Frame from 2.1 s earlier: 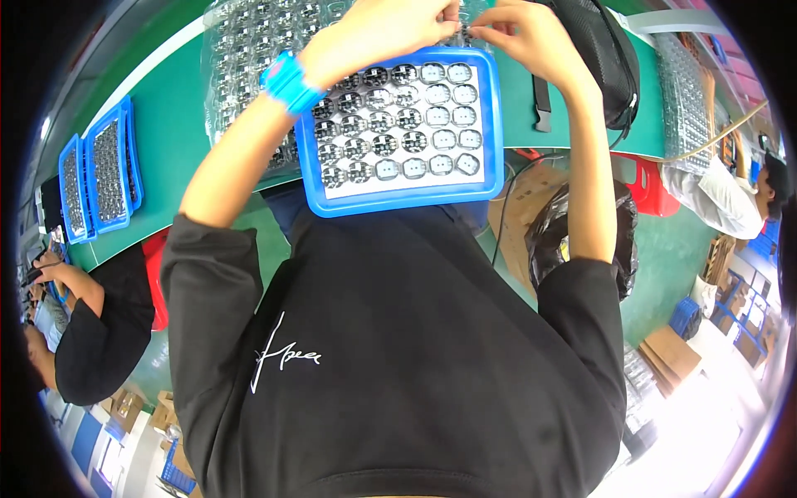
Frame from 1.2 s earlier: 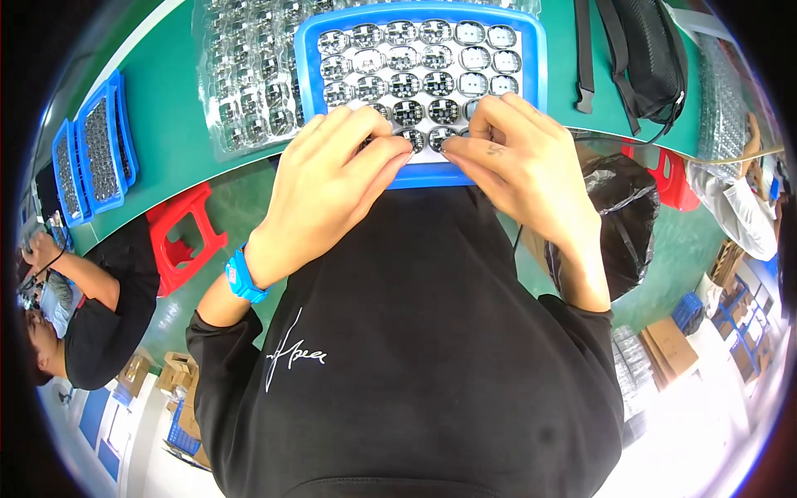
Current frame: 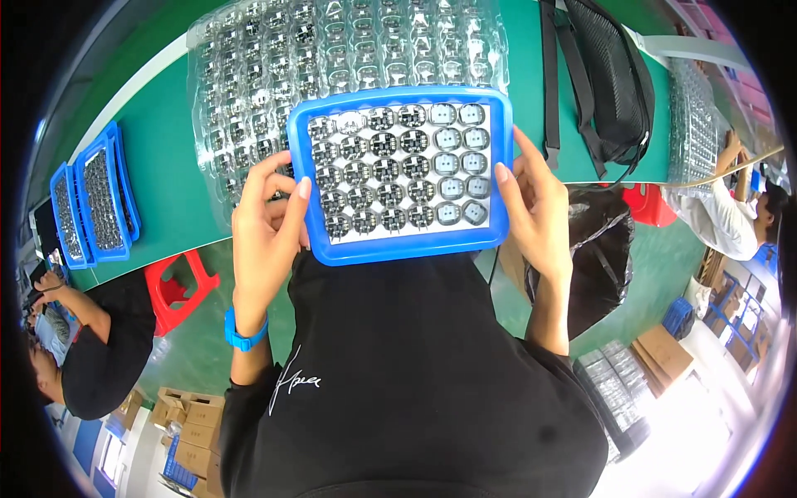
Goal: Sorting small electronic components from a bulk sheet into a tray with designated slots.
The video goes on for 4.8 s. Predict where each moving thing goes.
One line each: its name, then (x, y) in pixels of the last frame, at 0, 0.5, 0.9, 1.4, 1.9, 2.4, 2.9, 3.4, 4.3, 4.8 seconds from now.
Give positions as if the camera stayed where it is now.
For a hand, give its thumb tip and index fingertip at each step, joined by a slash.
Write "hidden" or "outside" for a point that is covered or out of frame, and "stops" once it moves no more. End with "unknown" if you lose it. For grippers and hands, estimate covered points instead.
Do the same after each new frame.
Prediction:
blue tray with white liner: (401, 174) (420, 14) (405, 11) stops
small round circuit board: hidden (351, 104) (343, 106) (383, 51) outside outside outside stops
small round circuit board: hidden (408, 98) (405, 98) (473, 25) outside outside outside outside outside outside
left hand: (305, 185)/(289, 156) (323, 14)/(321, 21) (338, 124)/(335, 102) (373, 55)/(369, 45) outside outside outside outside outside (367, 123)/(365, 107)
right hand: (498, 169)/(511, 129) (509, 9)/(510, 2) (421, 115)/(425, 99) (484, 27)/(481, 16) outside outside outside outside outside (439, 116)/(441, 100)

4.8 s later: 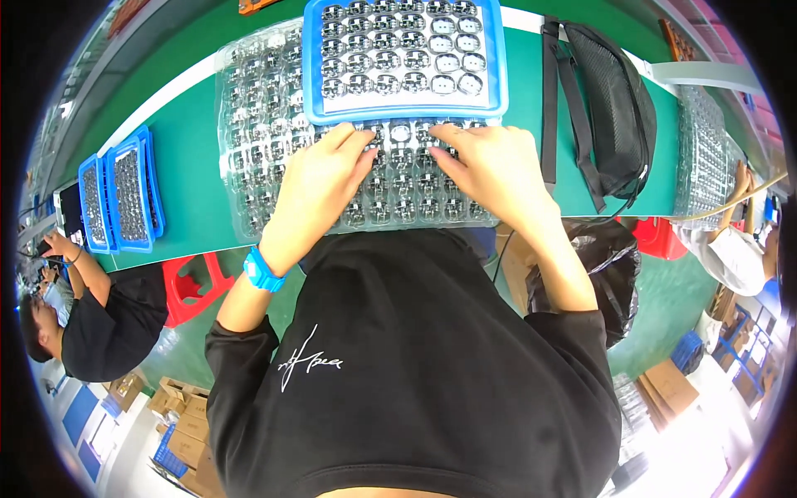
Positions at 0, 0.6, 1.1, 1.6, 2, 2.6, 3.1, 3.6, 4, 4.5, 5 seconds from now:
small round circuit board: (371, 133) (389, 81) (434, 25) (441, 27) (449, 26) (452, 29) (452, 28) (449, 27) (441, 24) stops
small round circuit board: (427, 133) (527, 72) (520, 52) (463, 25) (469, 25) (470, 27) (468, 28) (468, 27) (471, 26) (413, 84) (363, 174)
gray oval plastic housing: (468, 25) (468, 25) (468, 25) (468, 25) (468, 25) (468, 25) (468, 25) (468, 25) (468, 25) (414, 84) (365, 172)
left hand: (371, 155)/(370, 140) (381, 86)/(381, 75) (436, 26)/(431, 18) (444, 29)/(438, 24) (448, 30)/(437, 26) (441, 32)/(436, 27) (433, 31)/(435, 28) (444, 28)/(438, 21) (431, 20)/(424, 11) (396, 129)/(392, 55) (377, 202)/(383, 139)
right hand: (437, 151)/(439, 135) (536, 76)/(540, 71) (528, 65)/(531, 58) (486, 31)/(482, 18) (484, 28)/(480, 16) (492, 32)/(484, 20) (489, 32)/(481, 21) (482, 29)/(478, 21) (483, 28)/(478, 20) (446, 96)/(435, 77) (398, 202)/(379, 174)

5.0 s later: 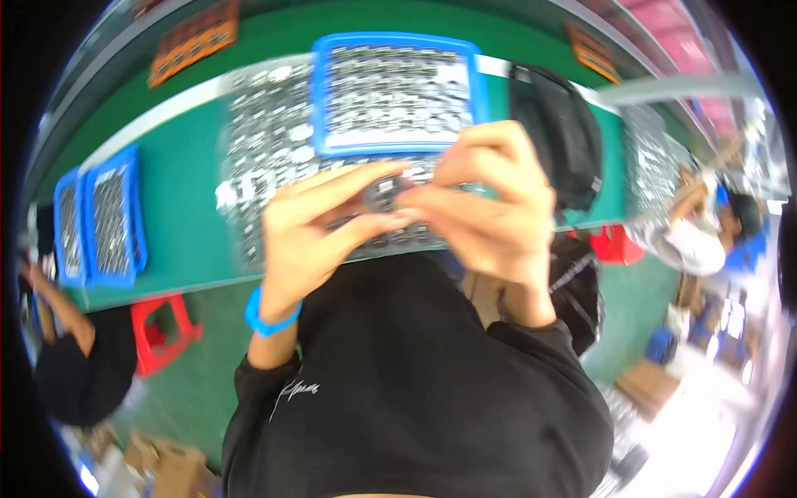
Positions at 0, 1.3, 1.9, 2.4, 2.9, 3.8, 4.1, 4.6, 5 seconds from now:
small round circuit board: (390, 195) (462, 80) (446, 71) stops
gray oval plastic housing: (385, 195) (462, 81) (446, 71) stops
small round circuit board: hidden (437, 163) (437, 163) (437, 163) (445, 165) (427, 87) stops
small round circuit board: hidden (457, 162) (457, 162) (457, 162) (460, 165) (445, 88) stops
left hand: (391, 224)/(396, 168) (393, 177)/(413, 170) (355, 226)/(370, 231) (424, 195)/(420, 181) (434, 171)/(430, 167) (422, 91)/(413, 87) (418, 92)/(419, 83) (413, 95)/(421, 85) (417, 90)/(421, 84)
right hand: (417, 220)/(408, 193) (460, 95)/(464, 71) (447, 79)/(448, 59) (482, 137)/(485, 129) (468, 170)/(470, 164) (448, 89)/(449, 79) (453, 87)/(450, 79) (453, 87)/(450, 79) (454, 80)/(450, 76)

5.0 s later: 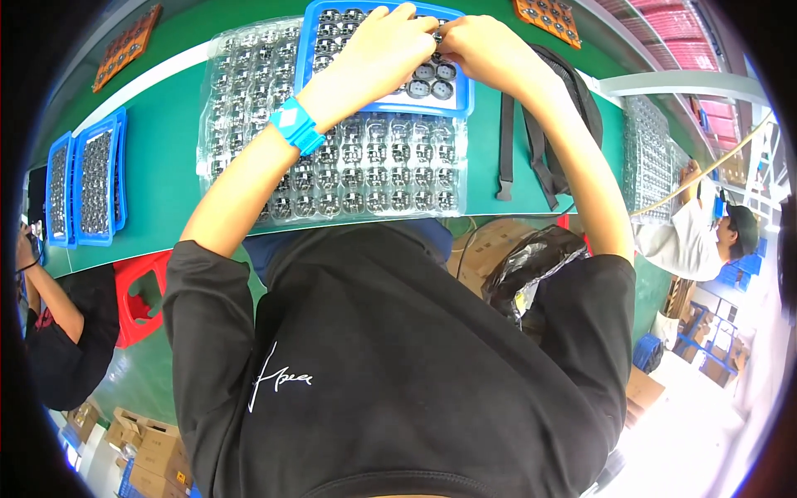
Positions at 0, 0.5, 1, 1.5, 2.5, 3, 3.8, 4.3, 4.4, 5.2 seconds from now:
small round circuit board: (440, 54) (441, 52) (410, 74) (383, 120) (440, 85) (460, 75) (439, 57) (439, 58) (441, 61) hidden
gray oval plastic housing: (442, 55) (442, 55) (407, 78) (383, 124) (437, 90) (457, 79) (439, 58) (439, 59) (441, 62) hidden
left hand: (412, 56)/(416, 50) (424, 56)/(419, 43) (406, 108)/(408, 56) (376, 156)/(390, 98) (400, 138)/(410, 116) (415, 130)/(422, 95) (391, 237)/(401, 225) (400, 227)/(407, 216) (401, 221)/(408, 213) (362, 146)/(373, 156)
right hand: (453, 53)/(449, 49) (451, 55)/(450, 48) (444, 93)/(437, 78) (452, 182)/(408, 131) (420, 169)/(418, 128) (470, 95)/(468, 67) (446, 61)/(451, 51) (453, 66)/(455, 56) (450, 70)/(451, 59) unknown

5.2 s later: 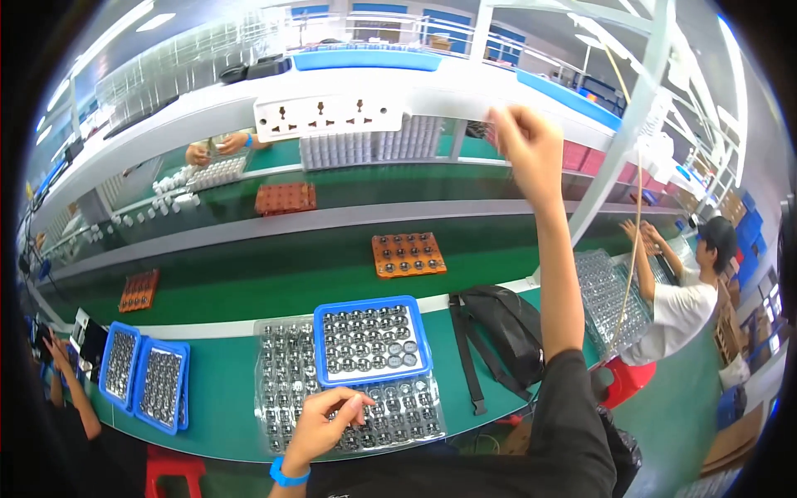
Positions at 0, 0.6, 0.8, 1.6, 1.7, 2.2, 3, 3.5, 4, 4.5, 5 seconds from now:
blue tray of dark components: (366, 60) (363, 63) (381, 50) (618, 150) (626, 180) (481, 234) (432, 241) (428, 242) (407, 245) stops
left hand: (361, 400)/(370, 406) (325, 446)/(337, 450) (319, 450)/(331, 453) (358, 400)/(368, 411) (347, 385)/(359, 397) (274, 360)/(287, 370) (267, 378)/(279, 386) (272, 377)/(284, 385) (272, 383)/(283, 390) (274, 388)/(286, 394) (259, 400)/(272, 406)
right hand: (492, 112)/(488, 124) (438, 55)/(444, 67) (464, 51)/(465, 55) (660, 160)/(648, 156) (659, 187)/(648, 184) (530, 241)/(530, 241) (464, 247)/(471, 249) (455, 253)/(460, 250) (451, 253)/(451, 249) (429, 234)/(434, 230) (380, 228)/(381, 225)

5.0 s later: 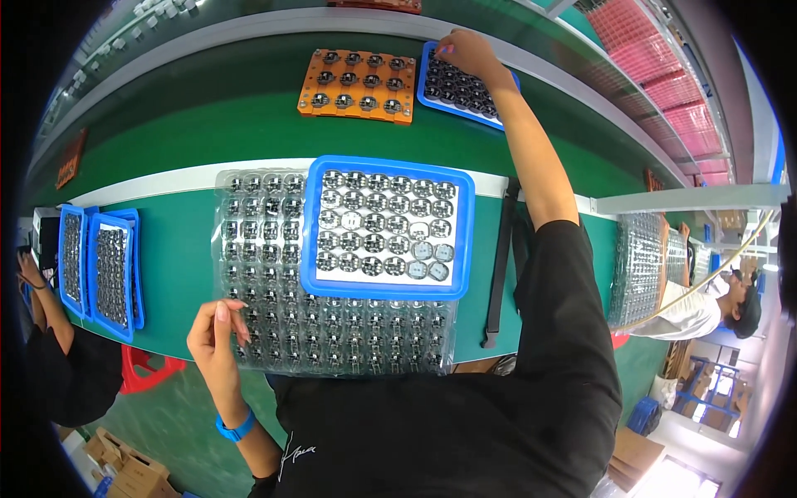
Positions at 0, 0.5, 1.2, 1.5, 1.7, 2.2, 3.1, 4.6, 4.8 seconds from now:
small round circuit board: hidden hidden hidden hidden (396, 319) (398, 317) (426, 242) (421, 237) (421, 237)
small round circuit board: hidden hidden hidden hidden (416, 320) (418, 320) (444, 250) (444, 237) (444, 237)
left hand: (220, 304)/(238, 305) (210, 305)/(230, 307) (199, 331)/(213, 329) (356, 333)/(353, 327) (389, 329)/(389, 317) (398, 326)/(394, 319) (418, 247)/(420, 236) (375, 330)/(374, 317) (374, 324)/(373, 314)
right hand: (437, 55)/(439, 51) (432, 49)/(434, 45) (418, 26)/(426, 26) (505, 133)/(505, 130) (456, 317)/(455, 305) (426, 323)/(428, 318) (458, 256)/(457, 243) (447, 326)/(448, 312) (441, 323)/(442, 312)

